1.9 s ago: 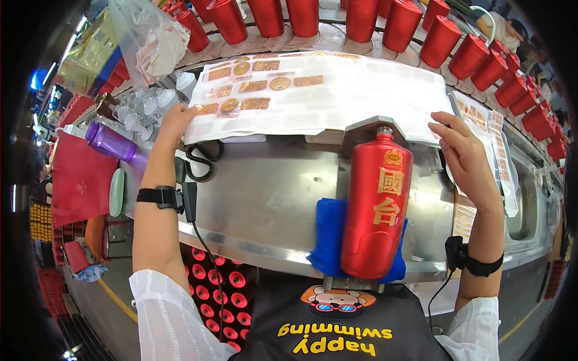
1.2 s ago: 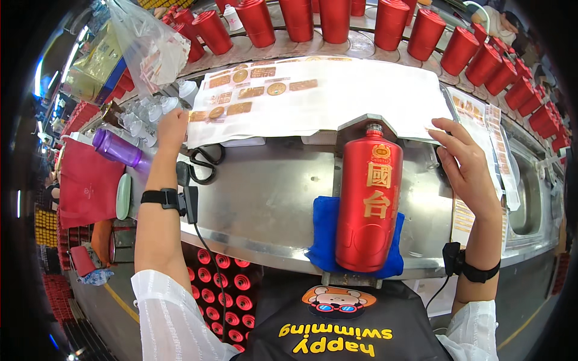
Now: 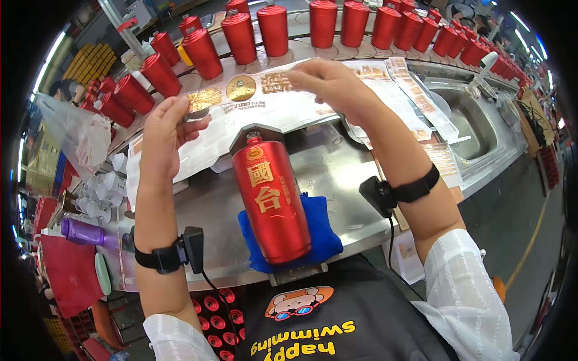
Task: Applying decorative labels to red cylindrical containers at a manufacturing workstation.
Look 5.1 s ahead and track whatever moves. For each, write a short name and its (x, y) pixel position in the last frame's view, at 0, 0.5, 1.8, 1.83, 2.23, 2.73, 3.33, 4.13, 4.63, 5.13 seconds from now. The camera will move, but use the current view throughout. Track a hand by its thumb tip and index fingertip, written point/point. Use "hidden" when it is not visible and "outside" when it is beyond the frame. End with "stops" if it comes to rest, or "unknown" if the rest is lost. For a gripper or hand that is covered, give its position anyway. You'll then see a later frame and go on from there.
gold decal label strip: (240, 88) (290, 225) (284, 220) stops
green squeegee: (312, 131) (351, 187) hidden hidden hidden hidden hidden hidden hidden (324, 214)
left hand: (183, 98)/(191, 101) (216, 236)/(228, 237) (218, 230)/(225, 221) (212, 229)/(218, 217) (267, 227)/(240, 192) (267, 223)/(244, 191) (272, 222)/(245, 190) (271, 220)/(243, 189) (274, 219)/(243, 186) (279, 220)/(243, 186)
right hand: (290, 82)/(291, 83) (345, 211)/(355, 214) (328, 208)/(333, 208) (327, 208)/(333, 208) (326, 208)/(330, 209) (323, 208)/(328, 209) (322, 209)/(326, 210) (324, 205)/(328, 208) (322, 217)/(315, 188) (307, 247)/(295, 213)

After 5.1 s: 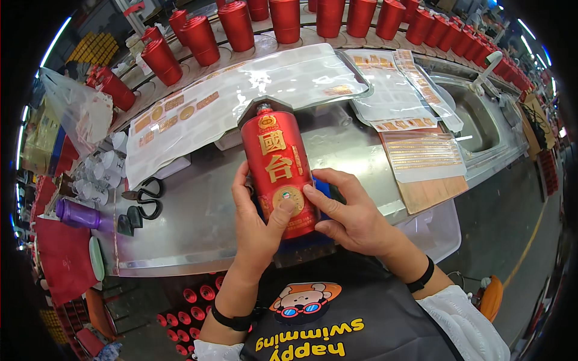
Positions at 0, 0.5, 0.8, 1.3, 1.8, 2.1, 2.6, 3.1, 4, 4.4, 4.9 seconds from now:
left hand: (289, 197)/(250, 163) (272, 195)/(251, 163) (273, 196)/(250, 164) (271, 197)/(250, 165) (270, 199)/(243, 164) (275, 200)/(245, 163) unknown
right hand: (316, 228)/(306, 190) (311, 227)/(301, 190) (310, 228)/(298, 192) (311, 224)/(303, 183) (307, 202)/(311, 160) (310, 199)/(310, 161) (305, 209)/(308, 157) (305, 223)/(311, 162) (307, 221)/(311, 160) unknown

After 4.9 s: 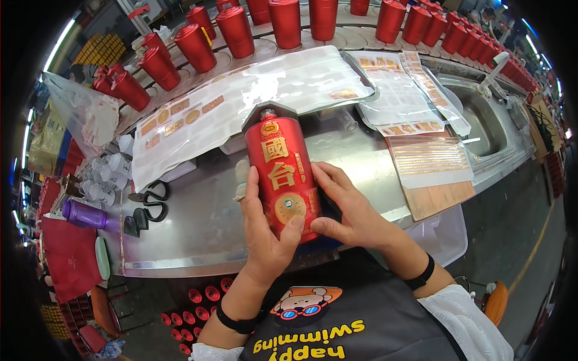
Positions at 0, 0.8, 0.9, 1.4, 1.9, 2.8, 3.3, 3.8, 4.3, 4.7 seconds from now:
left hand: (297, 218)/(253, 171) (296, 217)/(251, 171) (297, 217)/(251, 172) (295, 219)/(250, 173) (298, 224)/(250, 174) (295, 226)/(249, 174) (272, 215)/(248, 169) (290, 216)/(250, 170) (272, 217)/(251, 173) (276, 220)/(254, 175)

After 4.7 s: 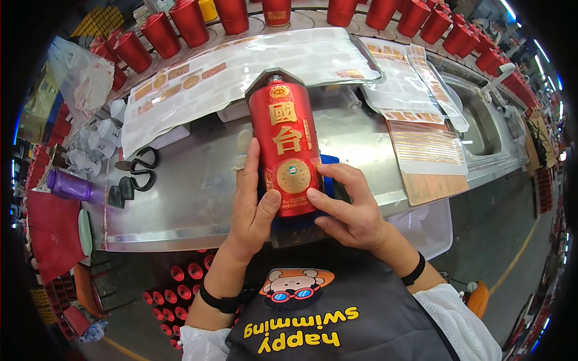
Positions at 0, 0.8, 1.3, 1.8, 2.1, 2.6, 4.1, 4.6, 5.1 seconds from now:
left hand: (276, 190)/(254, 143) (286, 184)/(250, 140) (283, 185)/(249, 140) (303, 214)/(303, 177) (301, 216)/(303, 183) (306, 220)/(314, 194) (298, 223)/(299, 200) (302, 219)/(297, 196) (308, 224)/(306, 205)
right hand: (317, 220)/(308, 194) (323, 217)/(320, 191) (326, 212)/(325, 186) (346, 189)/(340, 173) (337, 192)/(330, 176) (335, 196)/(328, 182) (341, 196)/(334, 178) (333, 206)/(326, 184) (337, 208)/(329, 186)

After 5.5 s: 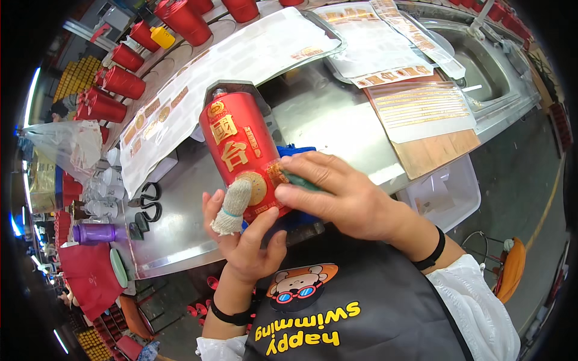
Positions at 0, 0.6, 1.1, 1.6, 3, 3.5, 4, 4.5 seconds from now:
gold decal label strip: (252, 188) (253, 186) (266, 180) (267, 181) (276, 176) (283, 173) stops
green squeegee: (303, 181) (320, 185) (317, 180) (314, 174) (292, 209) (307, 180) (307, 179) (311, 184)
left hand: (283, 229)/(273, 210) (272, 218)/(228, 191) (256, 210)/(226, 173) (282, 223)/(226, 173) (286, 214)/(223, 169) (237, 183)/(234, 151) (243, 202)/(232, 154) (280, 230)/(233, 163)
right hand: (311, 201)/(287, 180) (324, 207)/(301, 194) (312, 202)/(284, 184) (312, 205)/(283, 180) (293, 205)/(280, 192) (298, 169)/(302, 160) (298, 167)/(302, 159) (303, 190)/(287, 175)

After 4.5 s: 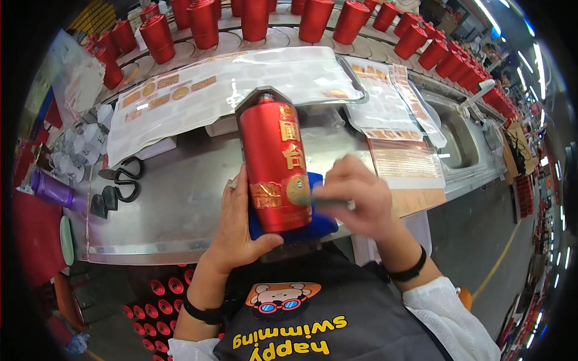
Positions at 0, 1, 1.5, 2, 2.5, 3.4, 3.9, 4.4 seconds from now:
gold decal label strip: (298, 190) (273, 190) (282, 189) (283, 191) (294, 189) (295, 192) (296, 189) (299, 190)
green squeegee: (331, 202) (326, 215) (326, 200) (338, 187) (335, 157) (299, 157) (333, 162) (332, 170)
left hand: (284, 240)/(245, 167) (275, 229)/(242, 171) (286, 241)/(246, 180) (260, 234)/(241, 203) (262, 218)/(235, 177) (259, 200)/(247, 177) (263, 194)/(254, 191) (269, 189)/(257, 175)
right hand: (318, 207)/(316, 190) (322, 230)/(325, 217) (321, 210)/(323, 199) (336, 185)/(336, 167) (323, 155)/(318, 138) (283, 169)/(269, 154) (328, 162)/(322, 143) (335, 192)/(319, 174)

